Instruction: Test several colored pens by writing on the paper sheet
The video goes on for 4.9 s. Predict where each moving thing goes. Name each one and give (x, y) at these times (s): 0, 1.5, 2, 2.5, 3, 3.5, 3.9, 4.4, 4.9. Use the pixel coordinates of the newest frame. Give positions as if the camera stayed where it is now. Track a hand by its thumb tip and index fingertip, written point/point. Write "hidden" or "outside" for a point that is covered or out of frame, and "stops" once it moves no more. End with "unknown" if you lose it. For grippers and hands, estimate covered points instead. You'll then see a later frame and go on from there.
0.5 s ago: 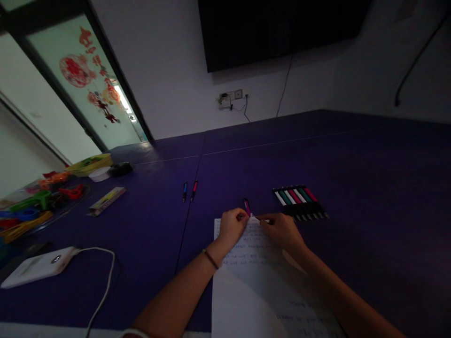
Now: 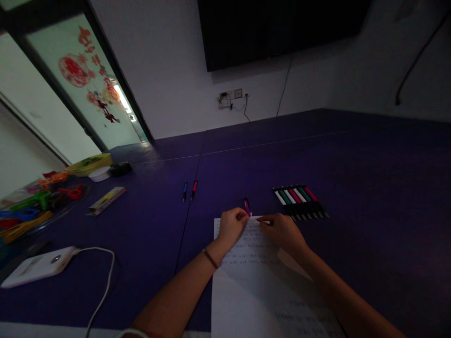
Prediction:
black pen: (240, 217) (241, 207) (241, 207) hidden hidden hidden hidden hidden hidden
thin pen refill: hidden (237, 205) (230, 198) (245, 201) (231, 198) (235, 200) (235, 202) (240, 203) (240, 200)
left hand: (247, 218)/(250, 218) (235, 202)/(235, 205) (239, 204)/(239, 206) (252, 212)/(249, 215) (240, 205)/(240, 210) (242, 211)/(244, 216) (240, 212)/(242, 214) (247, 218)/(250, 219) (247, 222)/(249, 219)
right hand: (262, 224)/(258, 221) (253, 220)/(246, 217) (258, 222)/(254, 223) (252, 220)/(252, 221) (254, 224)/(254, 227) (248, 206)/(249, 210) (246, 204)/(245, 207) (264, 201)/(264, 207) (263, 201)/(263, 207)

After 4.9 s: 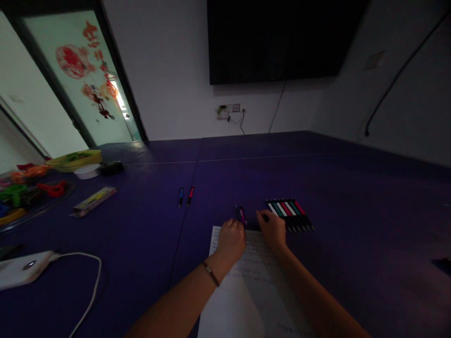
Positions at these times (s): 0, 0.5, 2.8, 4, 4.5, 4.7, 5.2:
black pen: hidden hidden (232, 215) (236, 218) (247, 225) stops
left hand: (241, 231)/(243, 229) (243, 229)/(242, 218) (228, 212)/(227, 217) (233, 216)/(232, 217) (242, 220)/(242, 220) (242, 220)/(240, 224) (242, 220)/(238, 223)

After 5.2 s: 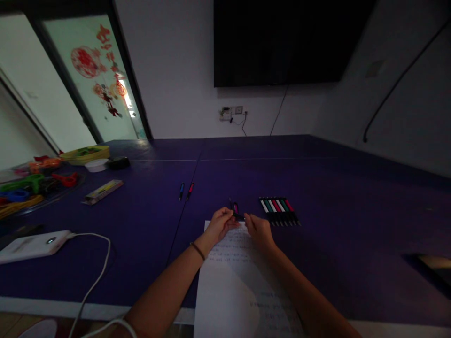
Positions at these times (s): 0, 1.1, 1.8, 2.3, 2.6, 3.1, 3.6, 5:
left hand: (234, 212)/(231, 215) (232, 211)/(231, 223) (243, 220)/(242, 219) (234, 209)/(231, 224) (233, 210)/(230, 221) (234, 211)/(233, 220) (234, 211)/(234, 220) (231, 209)/(229, 219)

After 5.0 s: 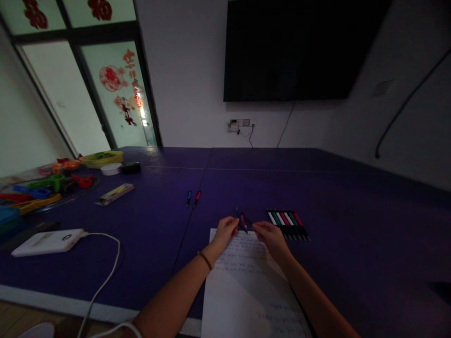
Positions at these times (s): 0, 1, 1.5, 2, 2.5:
left hand: (239, 219)/(236, 229) (249, 230)/(246, 236) (249, 235)/(247, 239) stops

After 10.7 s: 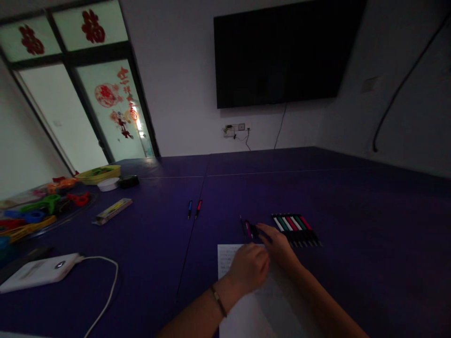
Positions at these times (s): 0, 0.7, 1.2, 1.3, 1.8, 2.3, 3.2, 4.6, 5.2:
left hand: (267, 261)/(266, 263) (235, 237)/(235, 229) stops
right hand: (261, 235)/(254, 228) (261, 230)/(265, 245) (261, 230)/(265, 245) (261, 230)/(264, 245) (261, 241)/(264, 253) stops

